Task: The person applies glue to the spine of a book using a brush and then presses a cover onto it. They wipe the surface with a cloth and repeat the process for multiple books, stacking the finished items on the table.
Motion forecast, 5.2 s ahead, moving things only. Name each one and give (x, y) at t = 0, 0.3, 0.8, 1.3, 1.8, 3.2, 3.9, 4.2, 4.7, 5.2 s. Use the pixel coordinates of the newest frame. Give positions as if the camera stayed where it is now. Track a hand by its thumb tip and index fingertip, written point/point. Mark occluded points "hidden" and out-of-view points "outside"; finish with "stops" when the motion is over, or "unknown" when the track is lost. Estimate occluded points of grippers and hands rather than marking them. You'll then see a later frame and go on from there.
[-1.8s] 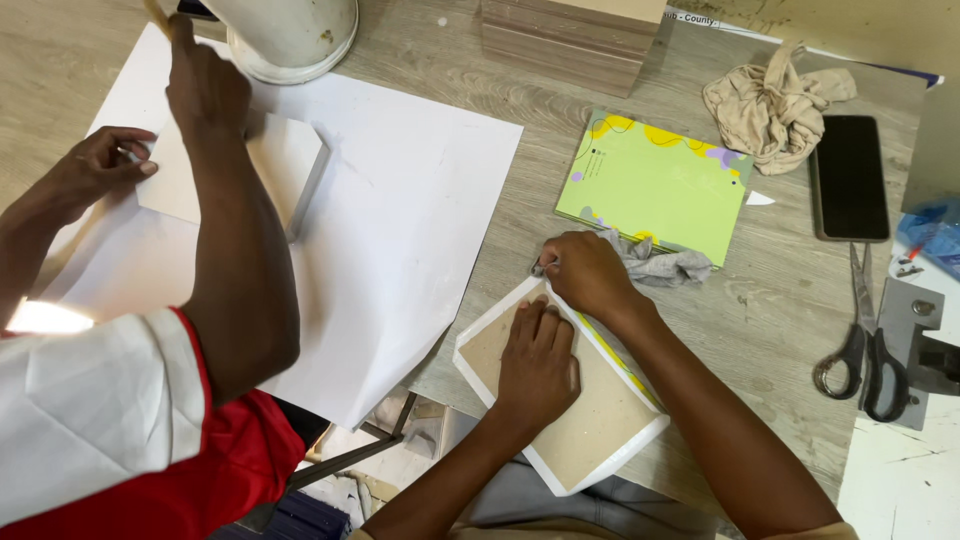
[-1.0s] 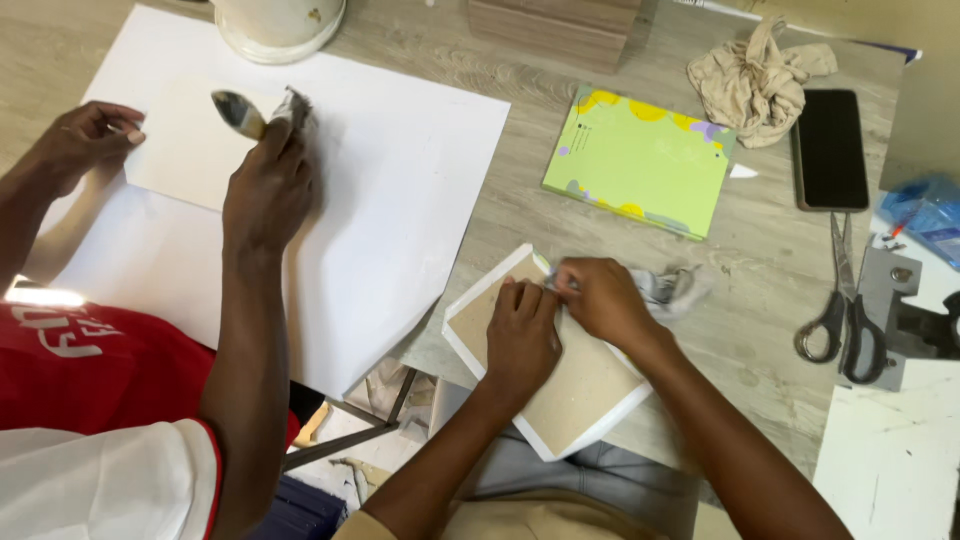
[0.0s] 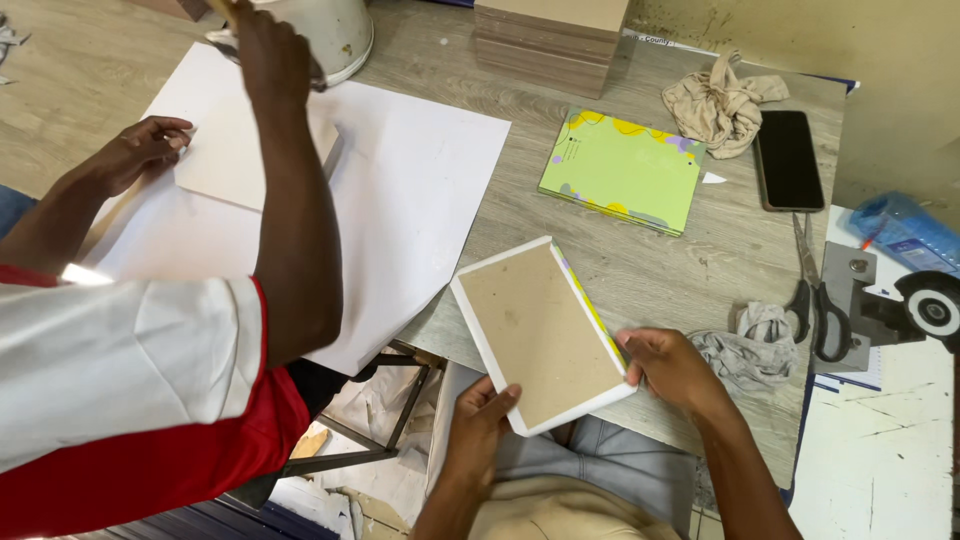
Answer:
cardboard cover with green paper edging: (540, 336) (548, 327) (565, 391) (565, 315) (562, 327) (564, 329) (560, 326) (558, 331) (556, 327) (565, 325)
grey wiping cloth: (747, 348) (747, 348) (747, 348) (747, 348) (747, 348) (694, 255) (628, 222) (626, 218) (621, 217) (776, 294)
left hand: (518, 389)/(520, 371) (500, 362)/(510, 346) (514, 338)/(543, 331) (526, 258)/(539, 241) (595, 329)/(620, 289) (593, 319)/(574, 271) (583, 304)/(540, 263) (573, 299)/(541, 277) (554, 291)/(540, 281) (506, 288)/(525, 270)
right hand: (624, 335)/(608, 346) (597, 396)/(618, 415) (597, 367)/(601, 317) (617, 313)/(634, 285) (650, 362)/(669, 325) (617, 298)/(610, 311) (542, 247)/(543, 255) (544, 250)/(544, 257) (538, 249)/(540, 255) (668, 311)/(672, 293)

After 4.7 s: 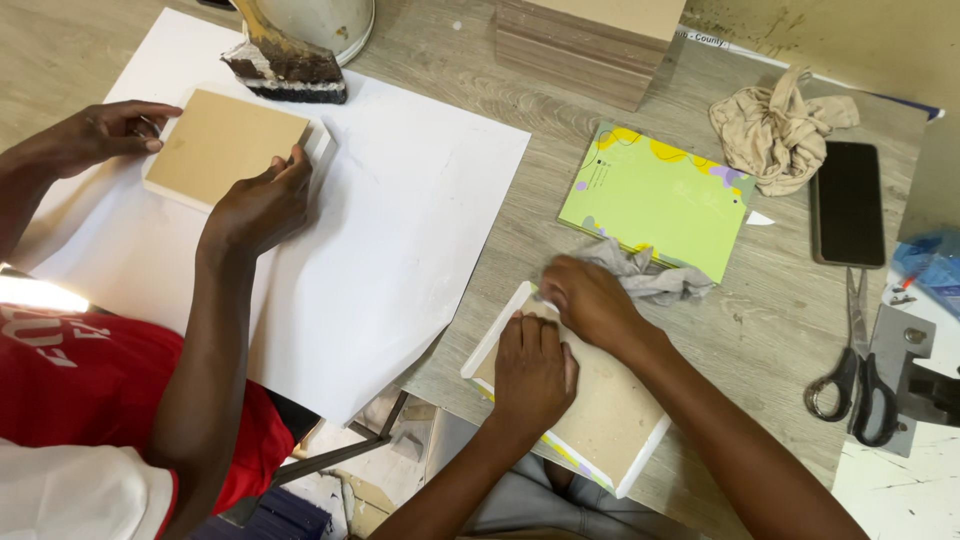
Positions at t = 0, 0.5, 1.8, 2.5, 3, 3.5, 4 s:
cardboard cover with green paper edging: (567, 388) (579, 397) outside (566, 475) (598, 532) outside (557, 500)
grey wiping cloth: (653, 276) (817, 375) stops
left hand: (567, 347)/(552, 334) (514, 347)/(537, 331) (641, 463)/(631, 443) (395, 501)/(515, 427) (588, 473)/(596, 458) (617, 482)/(607, 475) (586, 409)/(557, 438)
right hand: (552, 293)/(554, 301) (694, 383)/(701, 360) (636, 443)/(618, 446) (642, 390)/(621, 380) (576, 518)/(570, 464) (623, 475)/(635, 481) (600, 421)/(600, 410)

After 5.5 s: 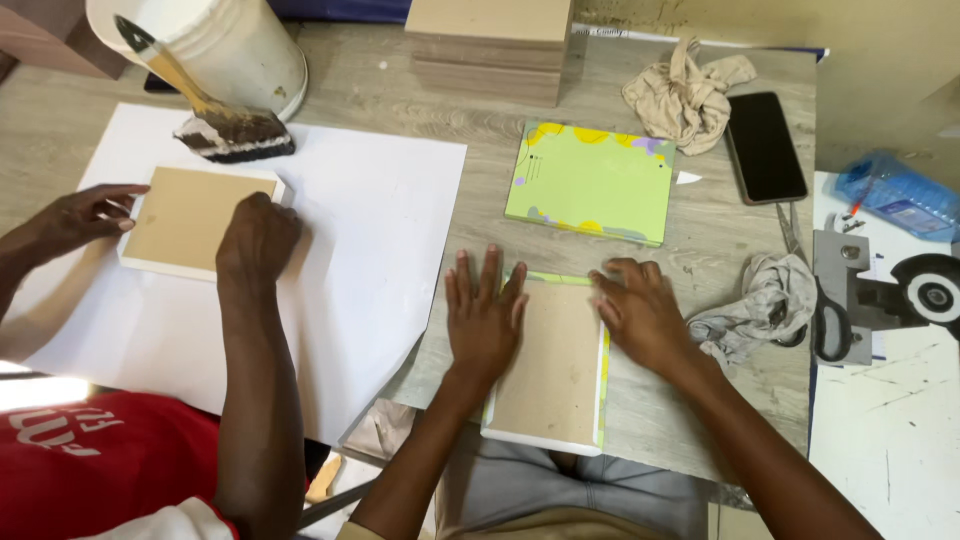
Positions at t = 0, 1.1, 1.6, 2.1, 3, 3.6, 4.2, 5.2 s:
cardboard cover with green paper edging: (550, 360) (516, 399) (510, 392) (511, 392) (519, 387) (546, 441) (610, 525) (627, 513)
grey wiping cloth: (759, 306) (760, 308) (656, 301) (679, 325) (753, 375) (766, 387) stops
left hand: (526, 296)/(522, 268) (545, 354)/(565, 340) (536, 344)/(544, 347) (533, 346)/(540, 347) (492, 391)/(508, 348) (475, 442)/(474, 431) (516, 458)/(521, 465) (575, 424)/(567, 443)
right hand: (600, 303)/(594, 280) (671, 362)/(672, 344) (587, 364)/(598, 370) (611, 383)/(613, 394) (717, 410)/(700, 388) (457, 415)/(490, 422) (535, 454)/(532, 453) (583, 437)/(581, 456)

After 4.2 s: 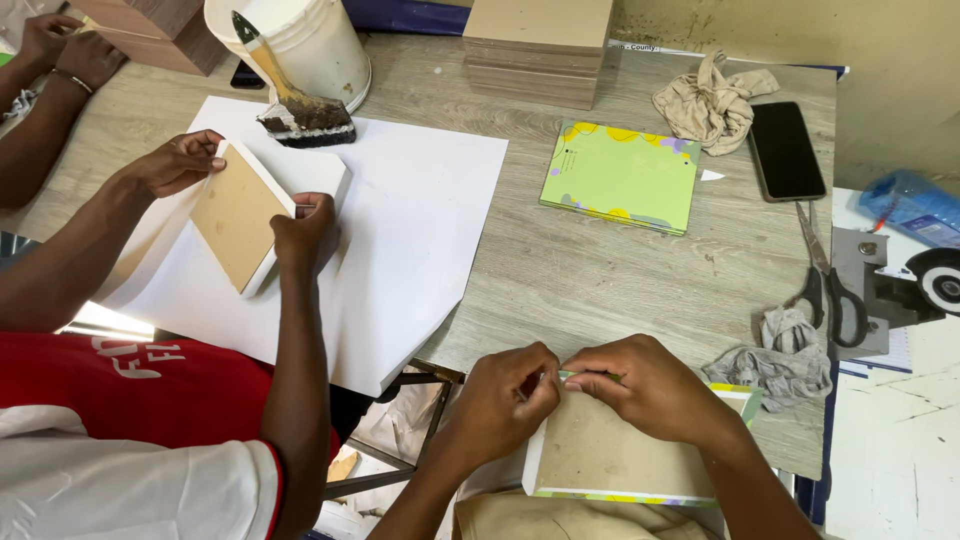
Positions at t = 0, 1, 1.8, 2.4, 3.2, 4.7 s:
cardboard cover with green paper edging: (630, 442) (646, 441) (608, 384) (610, 446) (570, 421) (600, 331)
left hand: (547, 383)/(551, 389) (600, 361)/(592, 378) (551, 359)/(573, 363) (627, 393)/(622, 404) (545, 351)/(519, 365) (614, 283)/(616, 249)
right hand: (563, 381)/(560, 386) (606, 375)/(604, 394) (703, 332)/(674, 332) (641, 393)/(639, 394) (666, 356)/(654, 324) (626, 286)/(636, 259)

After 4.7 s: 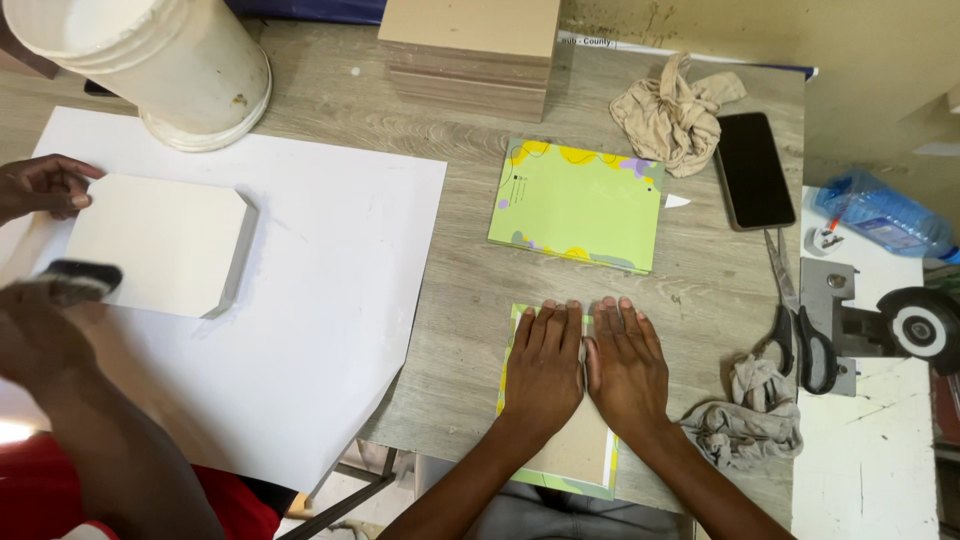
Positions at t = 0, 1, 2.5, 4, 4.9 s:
cardboard cover with green paper edging: (562, 399) (499, 433) (492, 429) (515, 416) (588, 211)
grey wiping cloth: (750, 413) (683, 359) (648, 358) (548, 393) (772, 410)
stack of green book covers: (578, 204) (578, 204) (578, 204) (578, 204) (577, 238)
left hand: (575, 344)/(576, 305) (542, 405)/(556, 395) (511, 398)/(533, 397) (475, 485)/(476, 506) (511, 238)/(493, 213)
right hand: (588, 340)/(598, 308) (589, 372)/(582, 359) (585, 403)/(591, 415) (429, 368)/(439, 376) (640, 213)/(656, 201)

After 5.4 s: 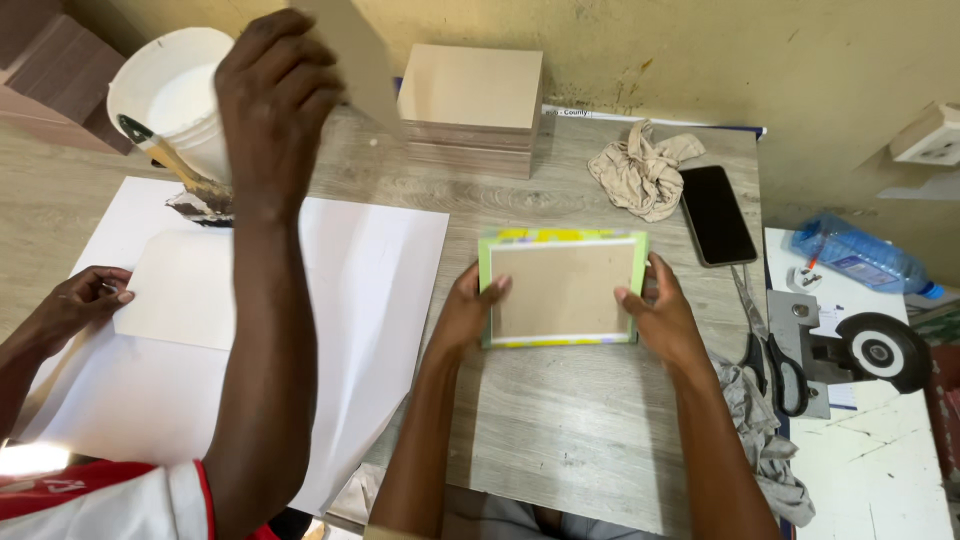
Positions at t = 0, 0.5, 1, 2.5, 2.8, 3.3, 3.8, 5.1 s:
cardboard cover with green paper edging: (561, 288) (529, 399) (533, 402) (553, 423) (551, 413) hidden hidden hidden
stack of green book covers: (561, 297) (528, 382) (533, 394) (553, 422) (552, 415) (561, 433) (561, 430) (584, 441)
left hand: (508, 277)/(513, 262) (458, 406)/(454, 371) (457, 411)/(456, 393) (448, 405)/(483, 413) (470, 451)/(463, 485) (457, 445)/(467, 404) (557, 474)/(553, 410) (515, 458)/(518, 440)
right hand: (610, 291)/(646, 258) (598, 395)/(598, 353) (600, 412)/(600, 396) (637, 423)/(627, 443) (632, 430)/(615, 430) (625, 440)/(602, 410) (618, 439)/(601, 415) (598, 446)/(585, 421)

